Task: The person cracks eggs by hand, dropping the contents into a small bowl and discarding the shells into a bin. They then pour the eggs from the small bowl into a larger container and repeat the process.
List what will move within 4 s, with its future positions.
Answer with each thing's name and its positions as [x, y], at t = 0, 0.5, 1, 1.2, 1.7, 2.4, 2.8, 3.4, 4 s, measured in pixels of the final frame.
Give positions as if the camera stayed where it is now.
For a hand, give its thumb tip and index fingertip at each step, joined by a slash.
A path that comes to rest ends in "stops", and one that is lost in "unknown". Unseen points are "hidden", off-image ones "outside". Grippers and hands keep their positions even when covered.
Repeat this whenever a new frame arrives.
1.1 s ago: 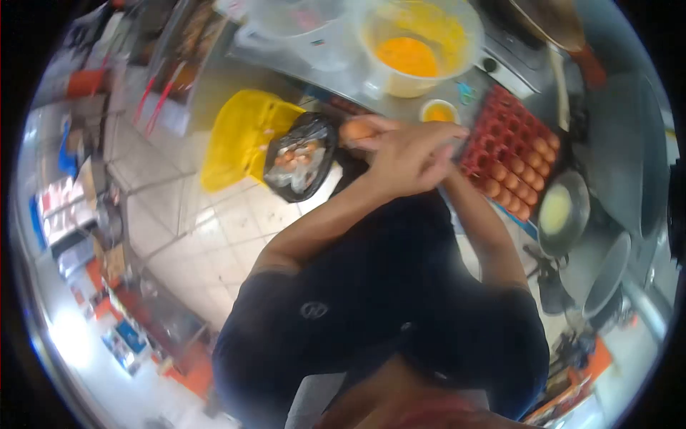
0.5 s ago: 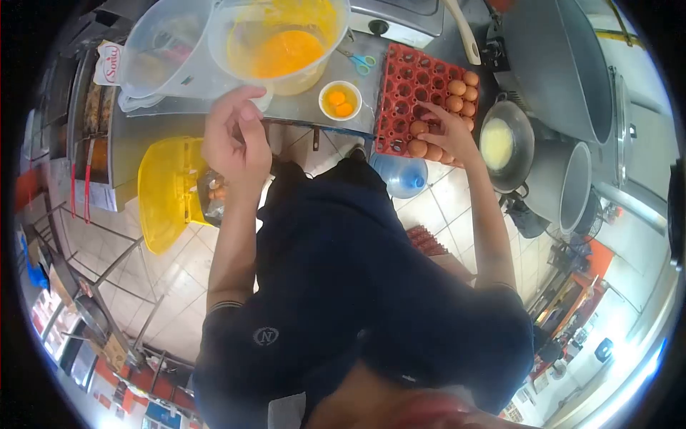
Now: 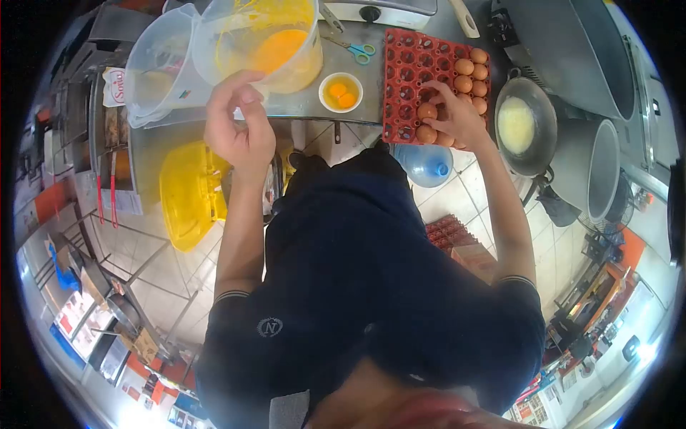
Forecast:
brown egg: [427, 112] [376, 54] [287, 45] [284, 46] [332, 76] [337, 85] [336, 84] [245, 155] hidden
left hand: [247, 90]/[250, 78] [240, 64]/[232, 41] [244, 69]/[234, 48] [245, 69]/[236, 48] [340, 87]/[332, 66] [342, 106]/[335, 77] [332, 98]/[327, 71] [306, 117]/[297, 94] [223, 82]/[205, 63]
right hand: [429, 120]/[427, 84] [362, 61]/[366, 45] [288, 47]/[294, 24] [287, 50]/[290, 26] [338, 62]/[345, 74] [338, 94]/[343, 86] [344, 92]/[340, 78] [293, 138]/[269, 140] [344, 113]/[334, 72]

